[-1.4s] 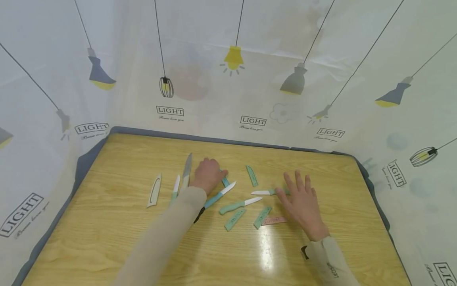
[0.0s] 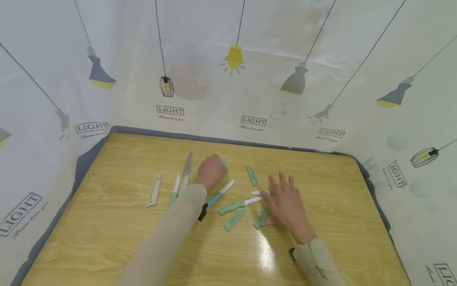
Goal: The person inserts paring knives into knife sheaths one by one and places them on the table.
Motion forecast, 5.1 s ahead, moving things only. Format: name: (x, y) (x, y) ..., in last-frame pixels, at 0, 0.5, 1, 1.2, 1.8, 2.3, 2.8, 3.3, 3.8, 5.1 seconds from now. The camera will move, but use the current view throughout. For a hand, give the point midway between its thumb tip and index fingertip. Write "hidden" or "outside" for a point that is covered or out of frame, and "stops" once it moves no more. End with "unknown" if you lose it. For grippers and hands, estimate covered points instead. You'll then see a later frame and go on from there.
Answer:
blue knife sheath: (224, 165) (214, 163) (204, 168) (199, 170) (194, 177) (194, 177) (195, 179) (197, 181) (201, 183) (210, 183)
blue-handled paring knife: (218, 195) (218, 195) (218, 195) (218, 195) (217, 196) (218, 194) (220, 193) (223, 192) (230, 197) (231, 217)
left hand: (223, 169) (217, 161) (207, 163) (204, 165) (197, 170) (198, 171) (199, 172) (202, 175) (204, 177) (214, 175)
right hand: (265, 183) (242, 187) (226, 193) (223, 196) (218, 197) (220, 195) (221, 196) (225, 196) (229, 198) (229, 212)

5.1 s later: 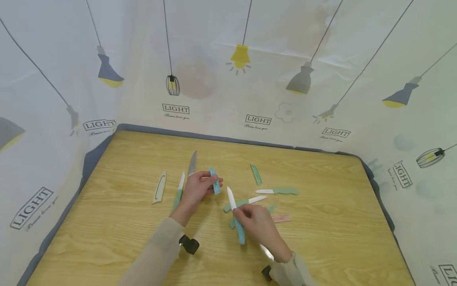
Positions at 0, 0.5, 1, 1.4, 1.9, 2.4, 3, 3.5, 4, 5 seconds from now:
blue knife sheath: (215, 181) (218, 180) (219, 179) (220, 180) (221, 181) (222, 181) (227, 183) (227, 185) (228, 186) (228, 190)
left hand: (218, 173) (221, 173) (223, 173) (224, 174) (225, 175) (226, 176) (230, 179) stops

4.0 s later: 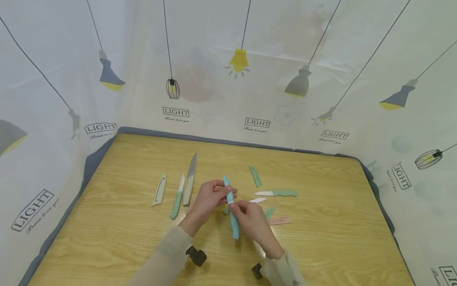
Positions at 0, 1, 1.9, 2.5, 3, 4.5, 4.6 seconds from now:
blue knife sheath: (228, 188) (227, 192) (271, 184) (306, 180) (314, 179) stops
blue-handled paring knife: (233, 211) (234, 212) (273, 201) (308, 196) (317, 192) stops
left hand: (232, 185) (230, 184) (216, 176) (206, 175) (208, 176) (245, 213) (245, 213)
right hand: (230, 204) (231, 207) (270, 197) (304, 193) (313, 193) (314, 187) (313, 187)

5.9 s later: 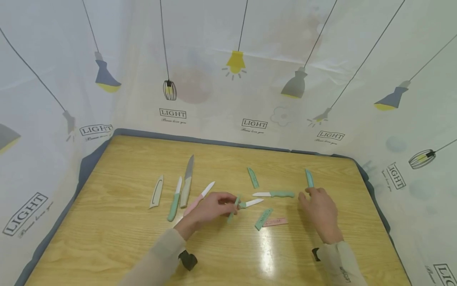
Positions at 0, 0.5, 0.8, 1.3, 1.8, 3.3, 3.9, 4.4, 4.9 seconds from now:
green knife sheath: (234, 209) (221, 201) (218, 200) (216, 195) (216, 193) (216, 188) (216, 185) stops
green-handled paring knife: (273, 194) (273, 194) (273, 194) (273, 194) (274, 195) (252, 204) (241, 214) (238, 219) (237, 220)
left hand: (238, 201) (225, 195) (222, 193) (219, 187) (219, 186) (219, 181) (220, 178) stops
right hand: (300, 189) (290, 190) (281, 190) (274, 189) (273, 190) (250, 202) (239, 209) (235, 212) (235, 213)

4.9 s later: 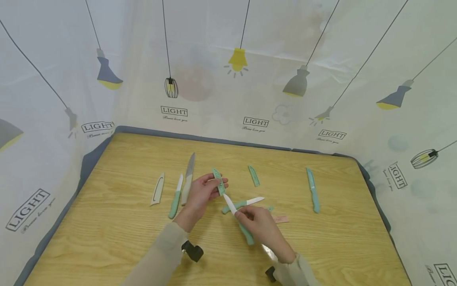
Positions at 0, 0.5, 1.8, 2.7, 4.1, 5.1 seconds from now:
green knife sheath: (219, 182) (221, 183) (228, 185) (229, 187) (225, 184) (229, 191)
green-handled paring knife: (238, 218) (235, 217) (236, 218) (235, 216) (232, 209) (233, 207)
left hand: (223, 176) (224, 177) (232, 181) (233, 182) (228, 180) (231, 184)

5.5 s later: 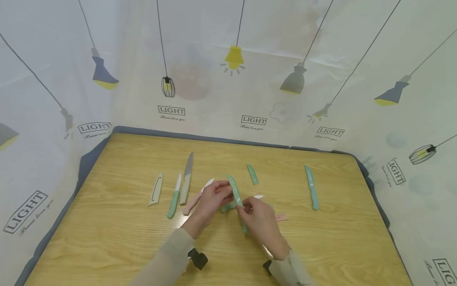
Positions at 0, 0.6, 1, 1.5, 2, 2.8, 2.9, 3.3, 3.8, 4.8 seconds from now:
green knife sheath: (235, 190) (281, 177) (295, 175) stops
green-handled paring knife: (240, 207) (284, 192) (298, 189) stops
left hand: (231, 183) (215, 180) (209, 179) (204, 179) (203, 180) (209, 180) (214, 181) (225, 185) (206, 182) (248, 175)
right hand: (240, 204) (281, 191) (295, 188) (300, 192) (300, 191) (297, 190) (296, 191) (292, 194) (287, 194) (286, 196)

